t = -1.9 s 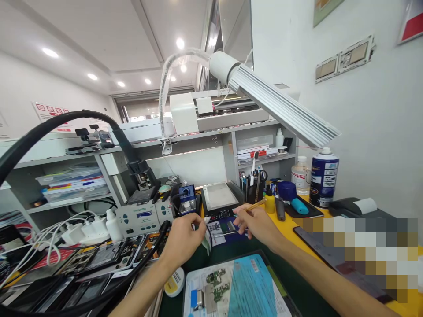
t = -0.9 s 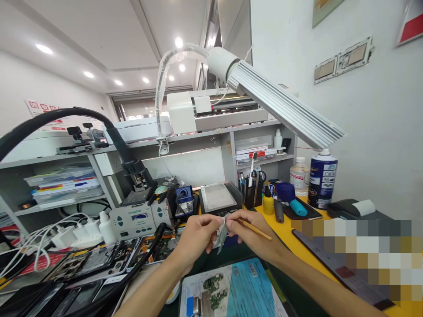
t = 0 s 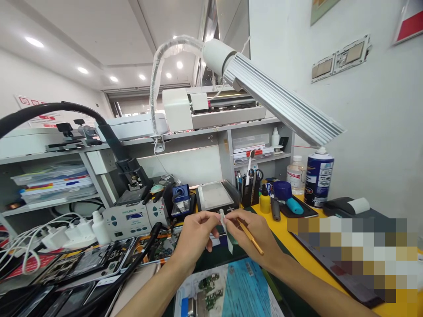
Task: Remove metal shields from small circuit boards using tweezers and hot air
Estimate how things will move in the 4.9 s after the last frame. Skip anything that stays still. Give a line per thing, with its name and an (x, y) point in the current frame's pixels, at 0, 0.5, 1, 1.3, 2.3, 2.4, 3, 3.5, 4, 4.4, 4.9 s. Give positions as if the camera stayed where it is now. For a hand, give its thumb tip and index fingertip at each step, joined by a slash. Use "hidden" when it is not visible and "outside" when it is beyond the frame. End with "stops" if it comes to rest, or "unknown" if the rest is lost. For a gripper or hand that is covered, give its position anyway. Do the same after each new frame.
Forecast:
gold-handled craft knife: (249, 236) (245, 243) (244, 247) (243, 248) (241, 249) (241, 249) (244, 245) (247, 241) (248, 223) (251, 225) (251, 225)
small white cleaning cloth: (226, 232) (224, 227) (222, 229) (221, 230) (220, 230) (220, 230) (223, 228) (221, 228) (214, 225) (214, 230) (214, 231)
left hand: (223, 213)/(222, 224) (221, 214)/(224, 223) (222, 216)/(224, 223) (224, 217)/(225, 222) (225, 218)/(227, 221) (225, 219)/(226, 220) (222, 219)/(226, 218) (221, 214)/(222, 217) (213, 210)/(214, 212) (217, 213)/(216, 217) (215, 213)/(214, 216)
right hand: (227, 221)/(224, 225) (228, 224)/(221, 223) (227, 224)/(222, 224) (228, 223)/(223, 226) (228, 225)/(222, 223) (228, 226)/(222, 224) (230, 224)/(220, 219) (231, 221)/(222, 219) (223, 227)/(218, 213) (221, 224)/(217, 221) (219, 224)/(215, 221)

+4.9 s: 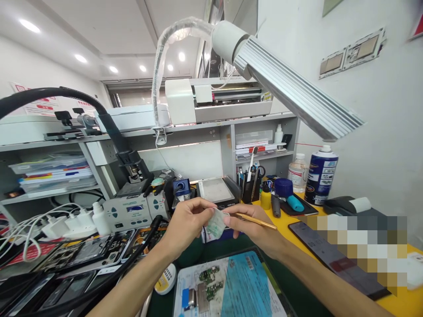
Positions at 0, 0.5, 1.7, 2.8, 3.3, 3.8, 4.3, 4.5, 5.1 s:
gold-handled craft knife: (254, 220) (254, 224) (252, 226) (254, 230) (254, 226) stops
left hand: (218, 208)/(216, 211) (217, 207)/(217, 211) (217, 211)/(218, 215) (217, 213)/(217, 217) (219, 214)/(218, 218) (222, 219)/(221, 220) (222, 216)/(226, 219) (220, 213)/(224, 217) (218, 216)/(222, 219)
right hand: (222, 218)/(217, 215) (220, 225)/(217, 220) (222, 224)/(220, 217) (220, 222)/(221, 225) (222, 219)/(225, 226) (223, 216)/(227, 223) (225, 218)/(229, 222) (224, 220)/(226, 222) (223, 216)/(223, 221)

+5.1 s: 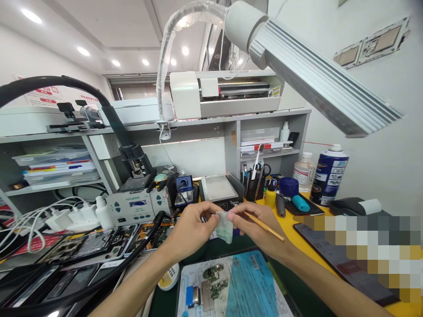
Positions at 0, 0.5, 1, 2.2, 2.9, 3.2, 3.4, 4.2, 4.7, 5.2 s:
gold-handled craft knife: (263, 225) (264, 224) (264, 221) (262, 211) (259, 213) (253, 214) (253, 216) (260, 210) (253, 215) (254, 212)
small white cleaning cloth: (224, 227) (227, 229) (225, 229) (235, 224) (230, 227) (229, 226) (226, 227) (224, 224) (226, 227) (202, 234)
left hand: (224, 214)/(227, 218) (228, 213)/(228, 220) (228, 211)/(228, 220) (230, 232)/(239, 230) (222, 220)/(219, 221) (228, 221)/(222, 228) (227, 220)/(220, 227) (218, 219)/(224, 222) (218, 226)/(227, 229) (202, 227)/(200, 234)

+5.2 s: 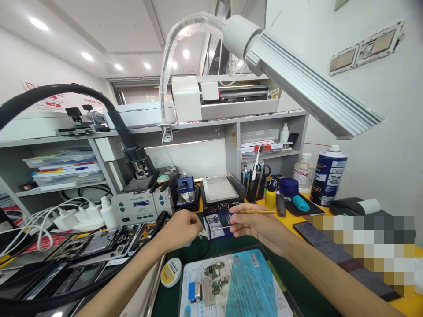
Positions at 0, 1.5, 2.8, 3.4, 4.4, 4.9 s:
gold-handled craft knife: (253, 211) (259, 208) (250, 226) (260, 222) (263, 204) (254, 214)
right hand: (230, 217)/(229, 212) (238, 203)/(231, 210) (238, 223)/(235, 224) (251, 225)/(244, 219) (237, 201)/(243, 199) (237, 217)/(240, 213)

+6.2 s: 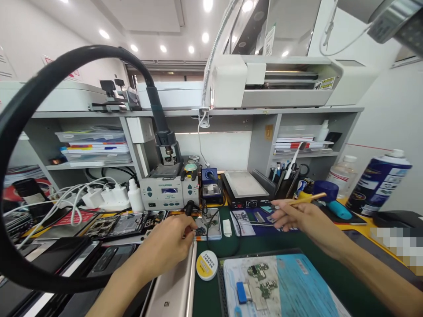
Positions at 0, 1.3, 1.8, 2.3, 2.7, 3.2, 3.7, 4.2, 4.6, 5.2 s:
gold-handled craft knife: (301, 202) (287, 214) (287, 213) (298, 207) (316, 279) (311, 273) (306, 252) (306, 247) (302, 247) (302, 244)
small green circuit board: (258, 270) (258, 270) (258, 266) (264, 251) (263, 248) (259, 252) (239, 265) stops
left hand: (190, 230)/(195, 234) (240, 261)/(241, 271) (254, 264)/(253, 269) (251, 250)/(256, 257) (251, 252)/(259, 256) (251, 247)/(251, 257) (238, 252)/(234, 265) (191, 224)/(194, 230) (196, 230)/(191, 228) (201, 218)/(201, 223)
right hand: (275, 200)/(272, 206) (271, 221)/(274, 229) (271, 221)/(273, 228) (275, 210)/(271, 219) (285, 266)/(274, 253) (270, 251)/(262, 252) (269, 233)/(259, 231) (271, 229)/(263, 231) (269, 232)/(261, 233) (267, 226)/(258, 229)

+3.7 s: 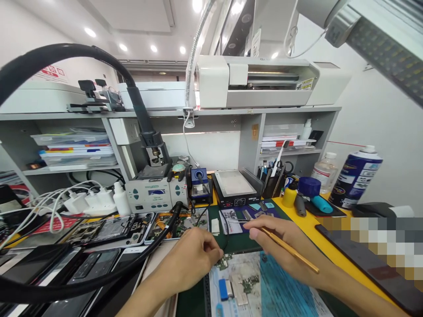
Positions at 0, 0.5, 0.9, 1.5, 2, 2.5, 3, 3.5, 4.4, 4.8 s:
gold-handled craft knife: (285, 246) (286, 242) (283, 241) (282, 238) (283, 265) (290, 258) (307, 251) (309, 251) (311, 260) (297, 246)
small dark teal circuit board: hidden hidden hidden (187, 217) (237, 234) (246, 245) (250, 243) (251, 244) (246, 276) (260, 296)
left hand: (223, 250)/(219, 263) (178, 225)/(182, 231) (184, 231)/(180, 229) (187, 218)/(187, 224) (242, 232)/(239, 245) (245, 238)/(239, 235) (247, 245)/(243, 245) (247, 244)/(243, 245) (240, 240)/(237, 242) (246, 290)/(248, 290)
right hand: (251, 230)/(243, 228) (254, 226)/(248, 228) (251, 228)/(246, 230) (250, 223)/(244, 226) (241, 248)/(238, 250) (254, 260)/(263, 264) (259, 244)/(268, 258) (261, 241)/(266, 257) (262, 255)/(262, 262) (255, 233)/(261, 245)

